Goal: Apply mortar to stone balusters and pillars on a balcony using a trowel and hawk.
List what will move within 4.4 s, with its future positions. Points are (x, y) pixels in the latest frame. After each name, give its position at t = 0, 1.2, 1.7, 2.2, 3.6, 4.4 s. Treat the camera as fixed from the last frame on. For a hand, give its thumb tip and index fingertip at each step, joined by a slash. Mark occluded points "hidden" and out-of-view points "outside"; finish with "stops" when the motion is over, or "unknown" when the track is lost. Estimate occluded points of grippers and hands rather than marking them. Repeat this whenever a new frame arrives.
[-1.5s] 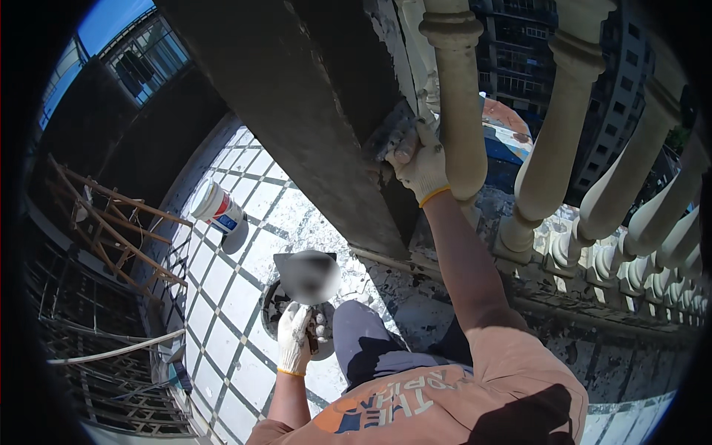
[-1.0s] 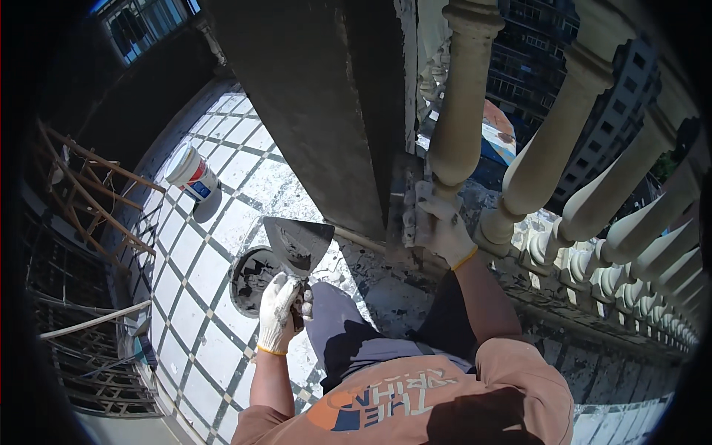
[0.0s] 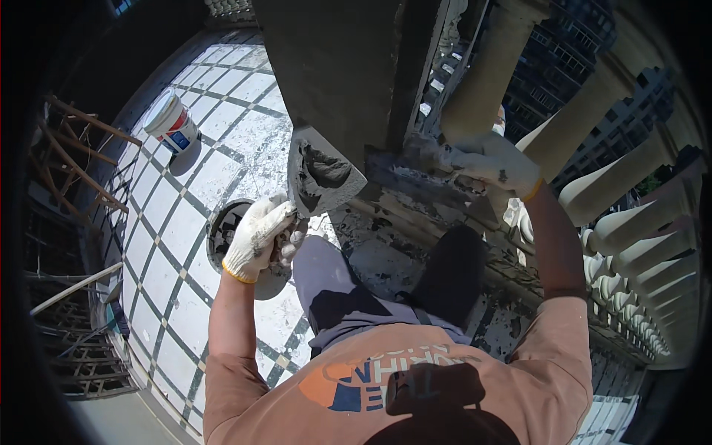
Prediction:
triangular scraper trowel: (320, 178) (400, 207) (298, 168) (323, 185) (469, 2) outside
rectangular steel plastering trowel: (421, 180) (484, 102) (371, 224) (357, 243) (233, 243) hidden
left hand: (292, 203)/(300, 214) (361, 225)/(366, 236) (297, 206)/(309, 204) (336, 231)/(333, 216) (228, 250)/(233, 246) unknown
right hand: (457, 164)/(445, 157) (495, 102)/(484, 94) (383, 227)/(366, 212) (341, 248)/(342, 240) (468, 54)/(461, 34) (492, 1)/(488, 1)

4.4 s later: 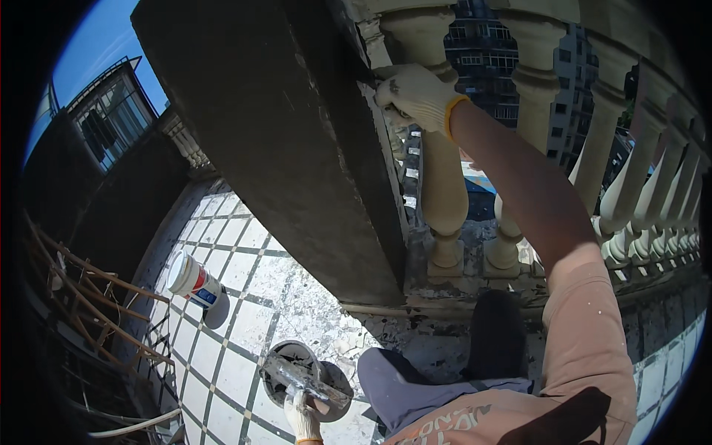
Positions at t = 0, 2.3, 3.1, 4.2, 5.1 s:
triangular scraper trowel: (358, 65) (375, 100) (364, 78) (356, 36) (354, 47)
right hand: (413, 88)/(410, 90) (382, 145)/(386, 141) (375, 115)/(382, 116) (370, 76)/(373, 70) (369, 81)/(354, 81)

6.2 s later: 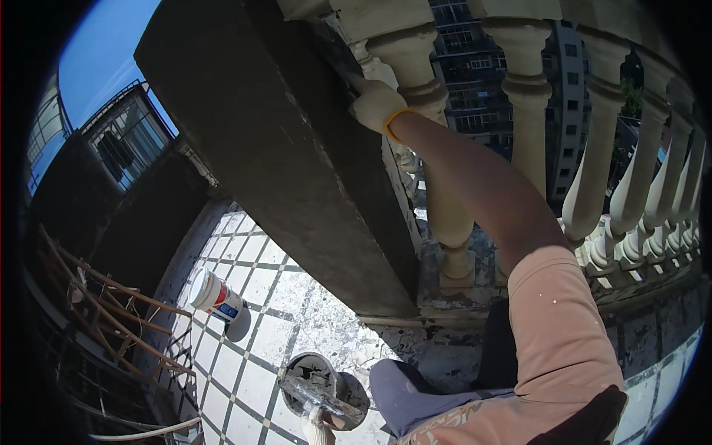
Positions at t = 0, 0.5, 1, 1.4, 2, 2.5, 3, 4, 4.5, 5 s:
triangular scraper trowel: (339, 61) (406, 153) (371, 247) (327, 322) (367, 255) (373, 302) (364, 351) (372, 347) (445, 237) (362, 97)
rectangular steel plastering trowel: (320, 399) (305, 386) (309, 358) (365, 354) (338, 347) (327, 356) (307, 338) (321, 352) (332, 365) (341, 373)
left hand: (316, 404)/(317, 396) (309, 399)/(304, 390) (298, 366)/(298, 354) (336, 351)/(342, 332) (353, 350)/(339, 333) (318, 357)/(323, 342) (310, 349)/(311, 331) (304, 357)/(294, 340) (315, 364)/(319, 355) (326, 363)/(331, 355)
right hand: (361, 104)/(351, 90) (434, 224)/(412, 201) (426, 304)/(398, 279) (391, 317)/(360, 309) (423, 299)/(393, 291) (425, 308)/(415, 315) (417, 354)/(398, 356) (433, 346)/(410, 350) (482, 292)/(460, 274) (384, 139)/(375, 111)

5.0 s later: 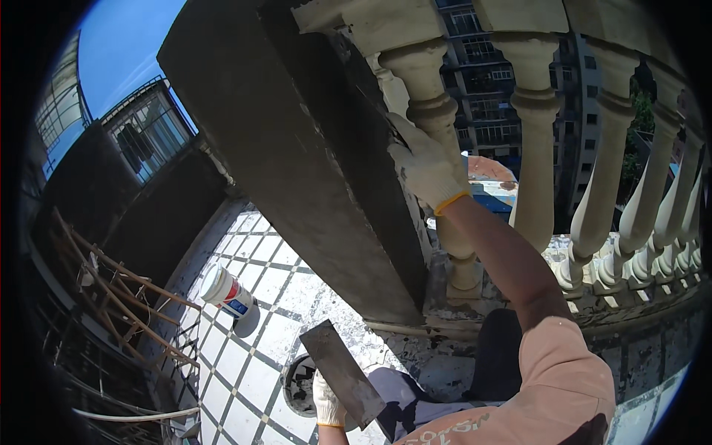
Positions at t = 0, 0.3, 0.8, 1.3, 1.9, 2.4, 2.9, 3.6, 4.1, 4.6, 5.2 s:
triangular scraper trowel: (376, 106) (352, 66) (355, 53) (351, 51) (363, 61) (347, 48) (365, 67) (360, 67) (362, 64) (350, 47) (374, 101)
rectangular steel plastering trowel: (342, 373) (341, 380) (334, 387) (322, 390) (329, 384) (322, 389) (328, 381) (324, 381) (328, 380) (326, 388) (327, 379)
left hand: (328, 362)/(334, 354) (317, 372)/(323, 364) (305, 388)/(310, 379) (305, 392)/(309, 382) (308, 385)/(317, 375) (307, 386)/(318, 376) (314, 382)/(317, 372) (307, 383)/(311, 372) (315, 379)/(320, 369) stops
right hand: (396, 148)/(388, 120) (373, 105)/(367, 82) (374, 83)/(365, 59) (376, 89)/(365, 68) (381, 104)/(378, 79) (368, 82)/(362, 60) (374, 102)/(373, 86) (376, 113)/(378, 93) (377, 115)/(379, 89) (369, 80)/(367, 62) (391, 139)/(390, 121)

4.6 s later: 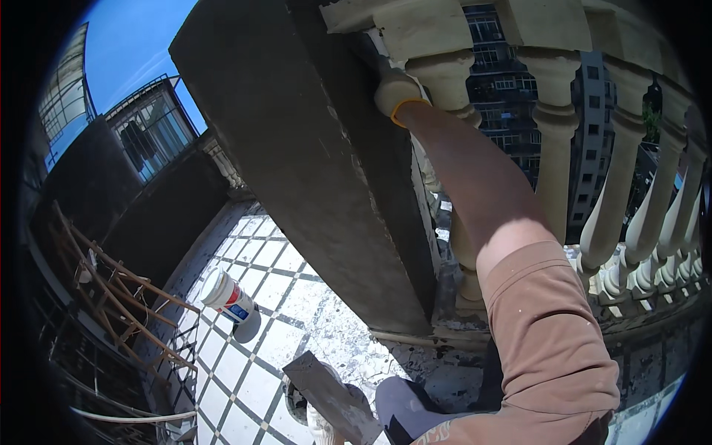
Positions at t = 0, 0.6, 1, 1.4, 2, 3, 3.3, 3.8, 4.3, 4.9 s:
triangular scraper trowel: (367, 53) (389, 109) (432, 187) (459, 216) (507, 238) (406, 290) (374, 311) (401, 315) (377, 367) (384, 362)
rectangular steel plastering trowel: (332, 398) (333, 390) (339, 395) (342, 388) (361, 377) (361, 361) (370, 366) (342, 363) (340, 358) (353, 377)
left hand: (315, 393)/(322, 381) (318, 390)/(322, 380) (323, 394)/(325, 385) (334, 395)/(335, 383) (345, 383)/(351, 373) (349, 364)/(365, 349) (395, 352)/(377, 334) (358, 358)/(361, 345) (338, 364)/(333, 353) (332, 373)/(334, 358)
right hand: (385, 88)/(383, 69) (405, 148)/(405, 130) (440, 226)/(435, 212) (483, 275)/(462, 243) (510, 301)/(498, 269) (429, 311)/(413, 307) (415, 325)/(406, 335) (434, 335)/(427, 338) (417, 375)/(412, 381) (426, 364)/(415, 372)

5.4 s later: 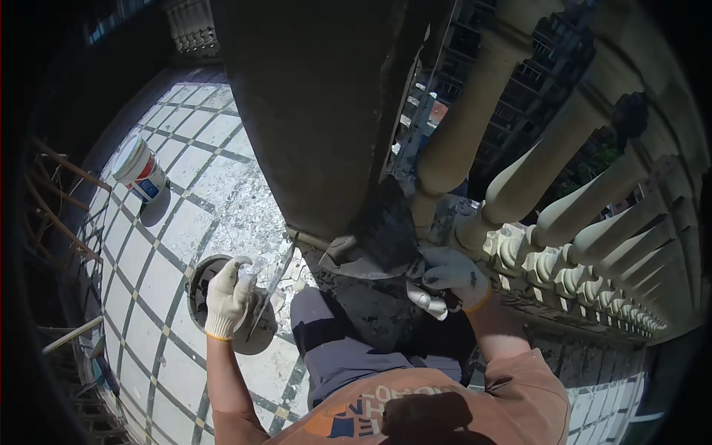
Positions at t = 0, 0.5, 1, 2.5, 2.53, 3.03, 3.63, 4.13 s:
triangular scraper trowel: (376, 239) (529, 110) (463, 19) outside outside outside (436, 2) (429, 59)
rectangular steel plastering trowel: (270, 289) (296, 286) (292, 296) (292, 301) (292, 302) (292, 305) (300, 300) (291, 314)
left hand: (248, 279)/(248, 264) (274, 277)/(282, 272) (271, 287)/(278, 280) (277, 291)/(277, 281) (277, 294)/(277, 284) (278, 302)/(276, 290) (273, 304)/(271, 288) (265, 322)/(265, 306)
right hand: (430, 276)/(406, 273) (522, 142)/(514, 129) (495, 53)/(492, 43) (448, 3)/outside (448, 3)/outside outside (440, 44)/(439, 18) (451, 90)/(449, 79)

